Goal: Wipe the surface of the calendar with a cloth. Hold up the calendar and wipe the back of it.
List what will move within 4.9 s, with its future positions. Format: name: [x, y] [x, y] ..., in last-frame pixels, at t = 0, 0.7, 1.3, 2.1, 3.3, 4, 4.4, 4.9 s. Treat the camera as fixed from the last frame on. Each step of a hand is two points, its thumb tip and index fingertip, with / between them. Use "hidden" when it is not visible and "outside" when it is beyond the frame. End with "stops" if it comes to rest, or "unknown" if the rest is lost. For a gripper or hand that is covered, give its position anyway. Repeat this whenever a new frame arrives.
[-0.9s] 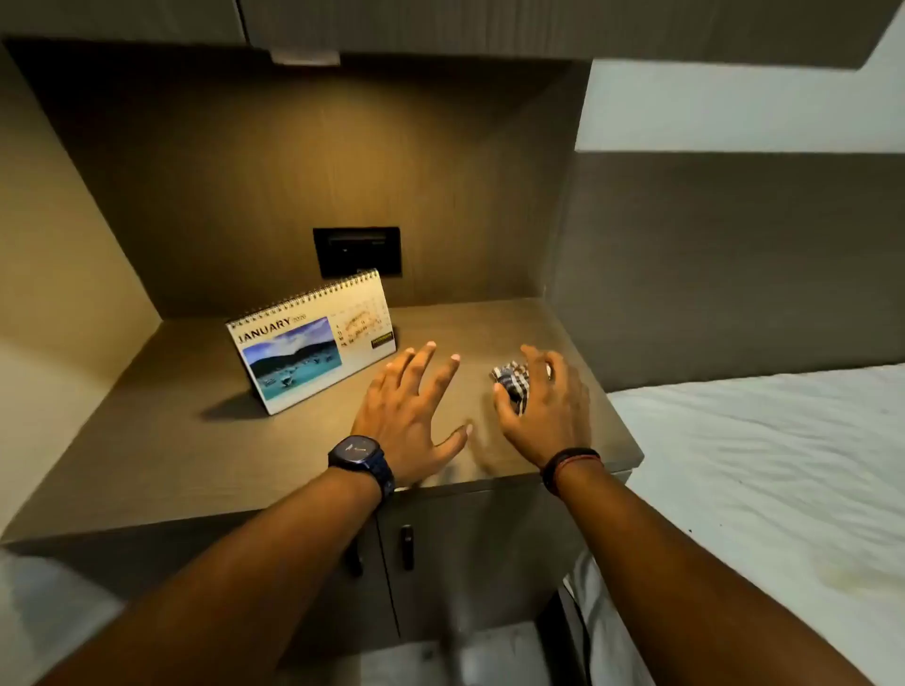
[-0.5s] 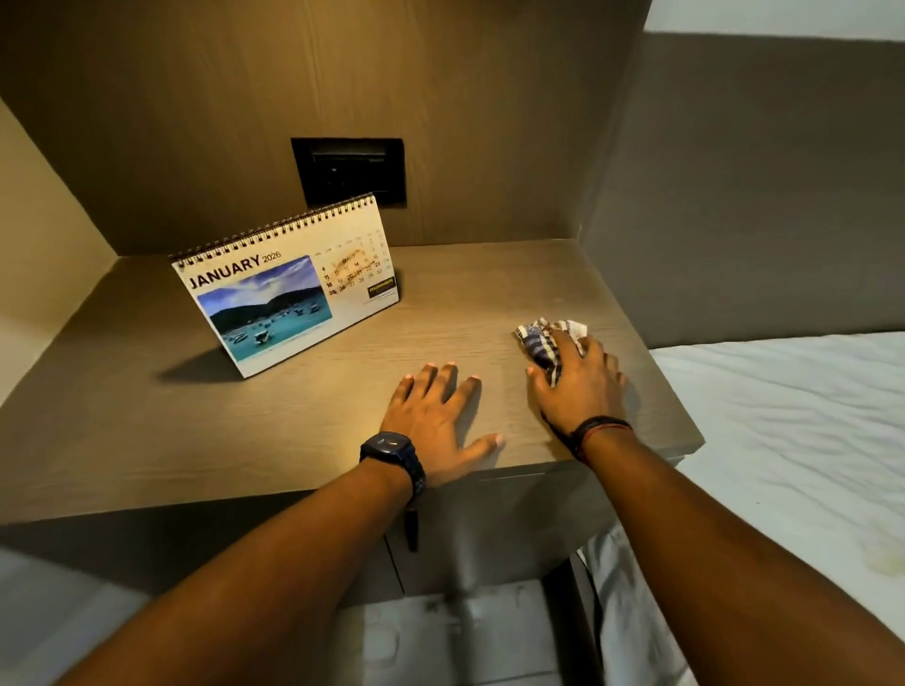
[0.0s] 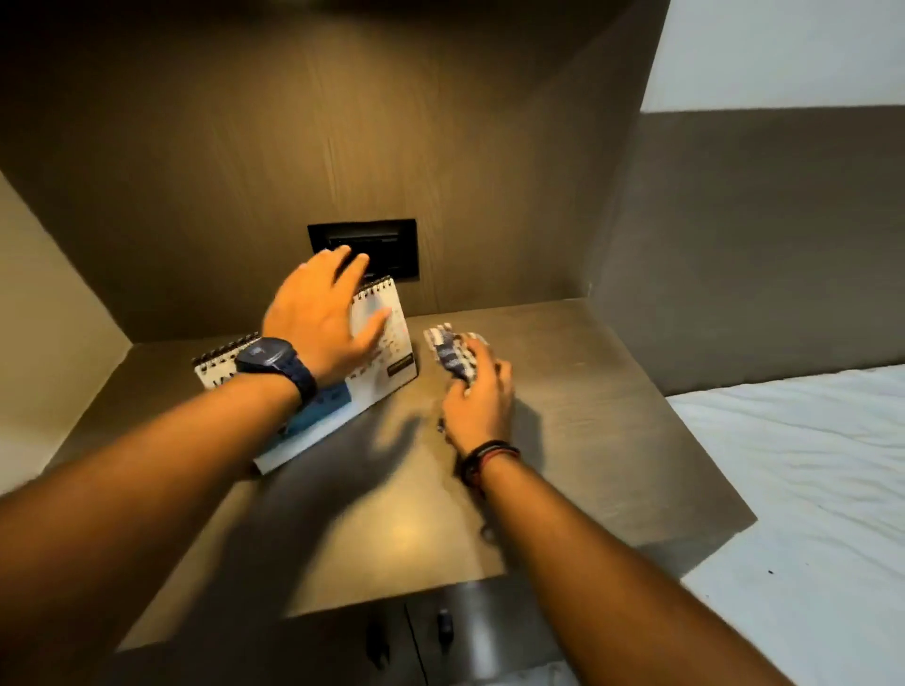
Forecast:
checkered cloth: [455, 354] [378, 346] [358, 359] [348, 366] [351, 368] [341, 367] [343, 369] [317, 383]
left hand: [383, 307]/[355, 257] [364, 302]/[347, 271] [363, 303]/[357, 262] [367, 309]/[356, 250] [365, 310]/[368, 264] [366, 307]/[369, 264] stops
right hand: [460, 387]/[461, 338] [370, 378]/[389, 334] [348, 394]/[364, 347] [336, 397]/[347, 355] [359, 394]/[367, 357] [336, 402]/[341, 365] [342, 400]/[352, 359] [332, 411]/[318, 405]

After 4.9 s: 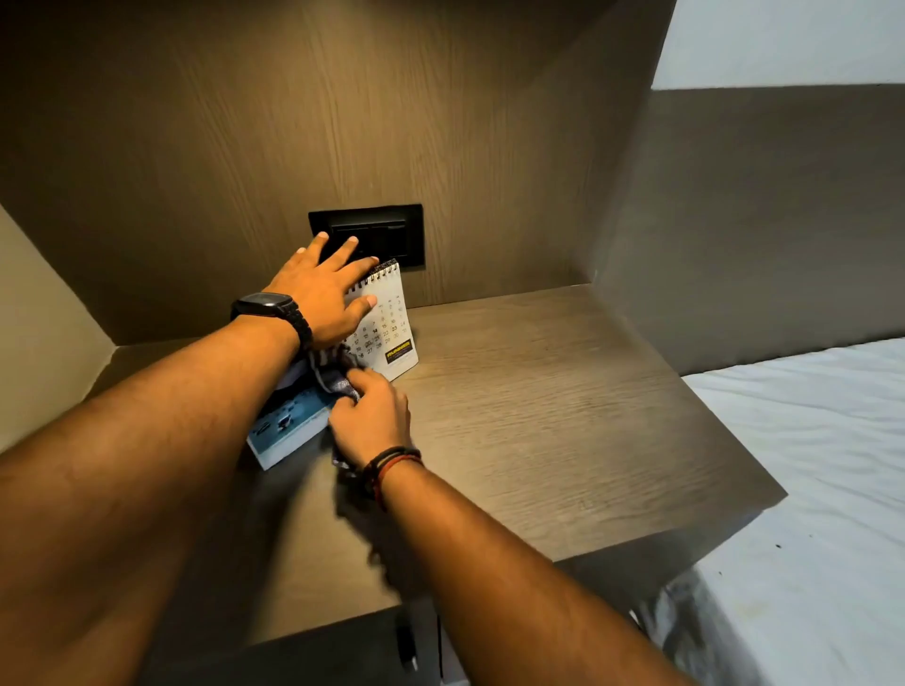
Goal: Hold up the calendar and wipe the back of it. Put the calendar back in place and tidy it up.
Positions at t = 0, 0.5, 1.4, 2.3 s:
spiral-bound desk calendar: [320, 368] [321, 366] [321, 366] [253, 364]
checkered cloth: [335, 378] [554, 370] [624, 426] [624, 426]
left hand: [373, 293]/[371, 249] [450, 327]/[427, 249] [394, 368]/[323, 312] [189, 317]/[164, 343]
right hand: [350, 408]/[334, 402] [562, 397]/[556, 358] [462, 343]/[502, 301] [307, 321]/[372, 316]

